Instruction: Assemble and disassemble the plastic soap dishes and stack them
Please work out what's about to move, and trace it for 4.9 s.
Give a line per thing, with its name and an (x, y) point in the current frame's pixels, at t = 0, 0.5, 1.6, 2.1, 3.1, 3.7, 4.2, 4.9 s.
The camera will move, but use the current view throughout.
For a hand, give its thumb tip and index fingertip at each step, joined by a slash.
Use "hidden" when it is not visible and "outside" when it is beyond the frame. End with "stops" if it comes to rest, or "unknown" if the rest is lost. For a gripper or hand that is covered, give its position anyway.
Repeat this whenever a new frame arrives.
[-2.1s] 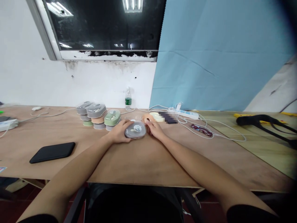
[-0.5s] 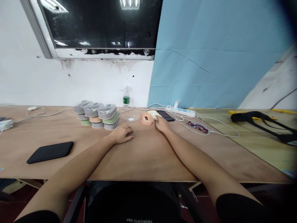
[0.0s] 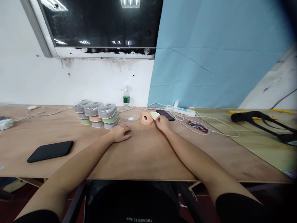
peach soap dish body: (146, 118) (146, 118) (145, 118) (135, 122) (137, 131) stops
cream base tray of peach dish: (155, 115) (134, 119) (136, 134) (136, 134) (136, 134) hidden hidden hidden
clear lid of peach dish: (131, 118) (131, 118) (131, 118) (131, 118) (131, 118) (131, 120) (136, 121) (136, 129)
left hand: (131, 136)/(132, 132) (129, 126)/(124, 112) (127, 130)/(128, 125) (128, 124)/(125, 113) (132, 125)/(127, 116) (127, 123)/(130, 121) (128, 123)/(129, 117) (131, 125)/(131, 126)
right hand: (156, 119)/(157, 120) (141, 124)/(142, 122) (146, 125)/(149, 123) (143, 122)/(144, 123) (142, 128)/(149, 132) (141, 126)/(149, 132) (140, 126)/(142, 116) (142, 125)/(149, 131)

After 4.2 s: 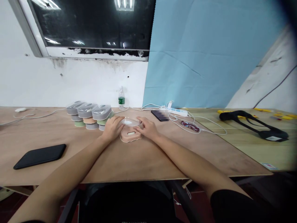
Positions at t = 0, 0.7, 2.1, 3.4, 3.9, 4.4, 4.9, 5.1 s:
peach soap dish body: (131, 134) (131, 134) (121, 125) (119, 126) (119, 126) (120, 125) (126, 129) (126, 130)
clear lid of peach dish: (130, 122) (131, 130) (121, 122) (118, 123) (118, 123) (120, 122) (128, 120) (133, 125)
left hand: (123, 124)/(124, 118) (126, 126)/(126, 127) (125, 130)/(123, 124) (134, 141)/(136, 138) (134, 140)/(136, 137) (125, 130)/(125, 123) (127, 126)/(128, 120) (129, 129)/(129, 118)
right hand: (135, 127)/(137, 117) (137, 125)/(144, 132) (136, 129)/(139, 131) (137, 130)/(137, 125) (137, 130)/(137, 125) (137, 130)/(136, 126) (137, 126)/(138, 114) (139, 122)/(137, 118)

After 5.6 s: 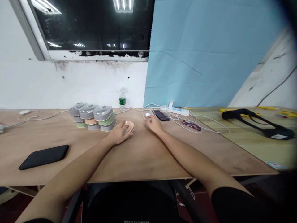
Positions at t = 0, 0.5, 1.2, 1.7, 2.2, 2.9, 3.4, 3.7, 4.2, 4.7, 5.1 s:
peach soap dish body: (128, 128) (128, 128) (127, 127) (128, 120) (128, 118) (132, 122) (132, 123) (126, 116) (123, 112) (139, 114) (142, 115)
cream base tray of peach dish: hidden hidden hidden (129, 120) (141, 113) (145, 115) (149, 115) stops
clear lid of peach dish: (148, 115) (151, 117) (131, 116) hidden hidden hidden hidden (128, 116) stops
left hand: (131, 134)/(129, 127) (132, 136)/(129, 128) (131, 136)/(126, 127) (125, 120)/(127, 123) (127, 124)/(129, 123) (132, 130)/(132, 129) (131, 130)/(131, 128) (125, 124)/(127, 120) (126, 124)/(124, 115) (132, 133)/(130, 121) (133, 135)/(131, 124)
right hand: (146, 120)/(148, 116) (148, 121)/(150, 118) (133, 121)/(132, 114) (134, 120)/(133, 117) (147, 116)/(145, 118) (148, 116)/(149, 115) (150, 119)/(150, 119) (142, 117)/(143, 114) (128, 124)/(126, 122) (140, 117)/(139, 116) (142, 117)/(141, 117)

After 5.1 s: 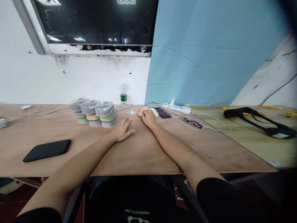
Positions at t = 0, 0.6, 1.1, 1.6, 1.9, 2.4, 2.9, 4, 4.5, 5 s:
gray soap dish body: (104, 110) (104, 110) (104, 110) (104, 110) (105, 110) (131, 120) (131, 125) (129, 126) (131, 126) (123, 117)
clear lid of gray dish: (104, 107) (104, 107) (104, 107) (104, 107) (106, 106) (131, 117) (131, 123) (127, 110) stops
left hand: (134, 131)/(132, 121) (134, 132)/(133, 123) (134, 133)/(133, 123) (126, 120)/(125, 112) (114, 114)/(107, 103) (131, 128)/(132, 117) (132, 132)/(129, 119) (130, 126)/(127, 118) (132, 131)/(129, 122) (110, 110)/(118, 113)
right hand: (143, 114)/(142, 114) (140, 117)/(140, 114) (132, 116)/(133, 112) (130, 119)/(131, 113) (129, 120)/(130, 114) (134, 117)/(133, 113) (138, 114)/(137, 112) (131, 114)/(128, 112) (135, 113)/(131, 111) (133, 114)/(128, 108)

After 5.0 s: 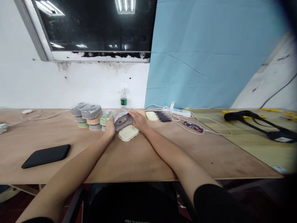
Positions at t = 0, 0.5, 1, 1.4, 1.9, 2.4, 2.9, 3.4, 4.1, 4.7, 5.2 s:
gray soap dish body: (123, 121) (126, 111) (139, 114) stops
cream base tray of gray dish: (129, 133) (129, 133) (131, 132) (131, 132) (131, 132) (131, 132) (131, 131) (131, 131) (125, 121) (123, 121) (158, 104)
left hand: (110, 114)/(118, 117) (113, 115)/(119, 116) (132, 133)/(132, 131) (132, 136)/(132, 130) (133, 138)/(131, 130) (133, 141)/(131, 129) (133, 139)/(131, 129) (133, 140)/(131, 129) (120, 118)/(126, 122) (113, 114)/(126, 116) (133, 135)/(133, 132)
right hand: (133, 118)/(128, 112) (134, 116)/(132, 114) (139, 115)/(139, 112) (142, 115)/(141, 113) (141, 116)/(138, 112) (141, 117)/(138, 114) (142, 117)/(138, 115) (142, 117)/(139, 115) (131, 118)/(129, 116) (133, 118)/(129, 117) (153, 111)/(154, 112)

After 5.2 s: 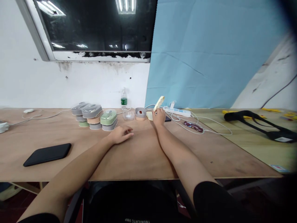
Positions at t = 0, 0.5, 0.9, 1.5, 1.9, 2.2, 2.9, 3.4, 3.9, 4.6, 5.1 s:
cream base tray of gray dish: (159, 104) (154, 109) (151, 113) stops
green soap dish: (109, 118) (109, 118) (109, 118) (109, 117) (111, 116) (111, 116) (126, 128) (123, 133) (125, 133) (127, 131) (127, 130)
clear lid of green dish: (109, 115) (109, 115) (109, 115) (109, 114) (111, 114) (111, 114) (126, 125) (123, 117) (124, 107) (128, 114) (128, 113)
left hand: (133, 135)/(133, 131) (132, 134)/(133, 131) (132, 134)/(132, 130) (120, 121)/(118, 116) (117, 120)/(113, 112) (116, 121)/(112, 114) (127, 130)/(127, 123) (114, 114)/(115, 112) (128, 125)/(126, 115) (130, 129)/(129, 125) (129, 136)/(127, 125)
right hand: (153, 111)/(154, 111) (153, 116)/(152, 115) (150, 117)/(151, 117) (150, 116)/(150, 117) (150, 116)/(150, 117) (149, 112)/(149, 113) (130, 124)/(130, 118) (125, 124)/(127, 117) (126, 120)/(124, 119) (131, 119)/(128, 115) (132, 119)/(130, 114)

